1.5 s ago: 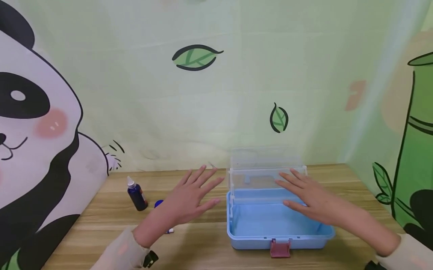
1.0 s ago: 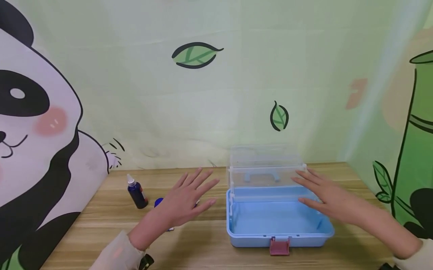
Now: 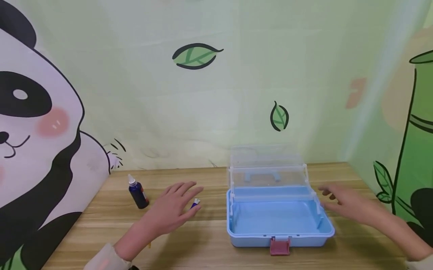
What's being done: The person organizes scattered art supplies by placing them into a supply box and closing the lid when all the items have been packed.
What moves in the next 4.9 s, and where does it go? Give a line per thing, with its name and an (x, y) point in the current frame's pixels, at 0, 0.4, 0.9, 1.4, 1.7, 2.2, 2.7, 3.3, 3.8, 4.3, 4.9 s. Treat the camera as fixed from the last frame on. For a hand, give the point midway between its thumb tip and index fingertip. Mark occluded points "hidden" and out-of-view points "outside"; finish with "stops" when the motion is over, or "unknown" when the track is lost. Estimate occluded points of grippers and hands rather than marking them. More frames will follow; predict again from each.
left hand: (201, 192) (197, 192) (199, 193) (199, 192) (197, 193) (189, 194) (171, 200) (164, 199) (167, 198) stops
right hand: (308, 192) (309, 197) (310, 198) (308, 197) (307, 196) (309, 197) (310, 201) stops

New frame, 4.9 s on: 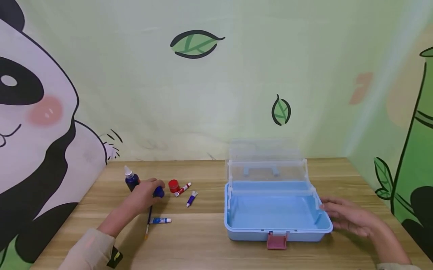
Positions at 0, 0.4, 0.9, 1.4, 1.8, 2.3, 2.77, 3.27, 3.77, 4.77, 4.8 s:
small blue paint pot: (158, 193) (160, 187) (172, 182) (194, 173) (213, 158) (218, 150) (215, 140) (228, 139) (234, 138) (241, 138) (240, 138)
left hand: (165, 190) (166, 184) (177, 180) (197, 172) (215, 157) (219, 150) (216, 141) (228, 139) (232, 140) (238, 139) (238, 139)

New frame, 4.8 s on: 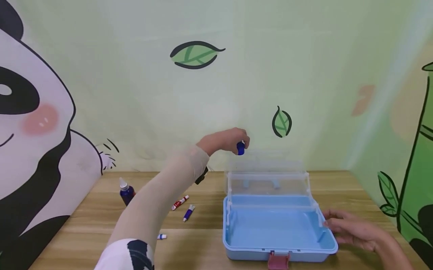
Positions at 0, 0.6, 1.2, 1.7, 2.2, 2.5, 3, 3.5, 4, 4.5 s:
left hand: (238, 149) (239, 153) (237, 157) (238, 149) (197, 172) (181, 181) (175, 189) (176, 193) (176, 197) (176, 197)

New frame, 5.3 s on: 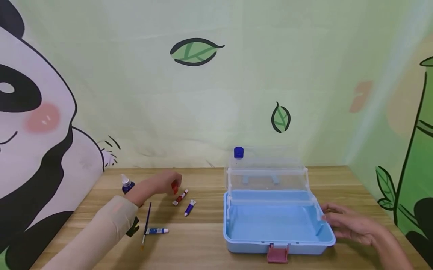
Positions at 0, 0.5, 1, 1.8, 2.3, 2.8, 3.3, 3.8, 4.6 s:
small blue paint pot: (238, 153) (238, 153) (238, 153) (238, 153) (238, 153) (248, 152) (255, 152) stops
small red paint pot: (175, 187) (183, 179) (196, 173) (229, 150) (236, 151) (240, 149) stops
left hand: (178, 187) (184, 179) (197, 174) (226, 152) (231, 151) (236, 149) (238, 151) (239, 152) (220, 158)

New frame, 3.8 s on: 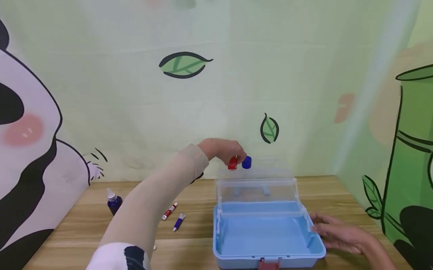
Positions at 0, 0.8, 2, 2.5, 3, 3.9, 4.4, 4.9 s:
light blue paint tube: (145, 248) (145, 248) (145, 248) (146, 245) (149, 243) (169, 221) (179, 216) (145, 229)
left hand: (230, 162) (210, 169) (158, 234) (154, 240) (156, 238) (171, 216) (181, 212) (152, 225)

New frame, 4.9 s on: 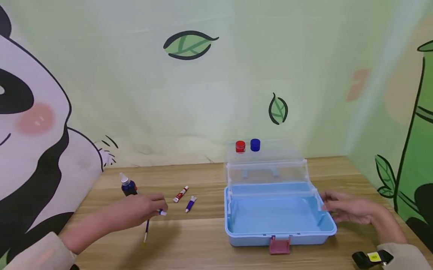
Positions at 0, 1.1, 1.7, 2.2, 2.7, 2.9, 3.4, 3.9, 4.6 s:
light blue paint tube: (160, 212) (206, 188) (222, 182) (235, 178) (245, 177) (248, 176) (253, 177) (255, 187) (257, 184)
left hand: (165, 209) (208, 186) (221, 181) (234, 177) (242, 176) (244, 175) (248, 177) (250, 185) (251, 183)

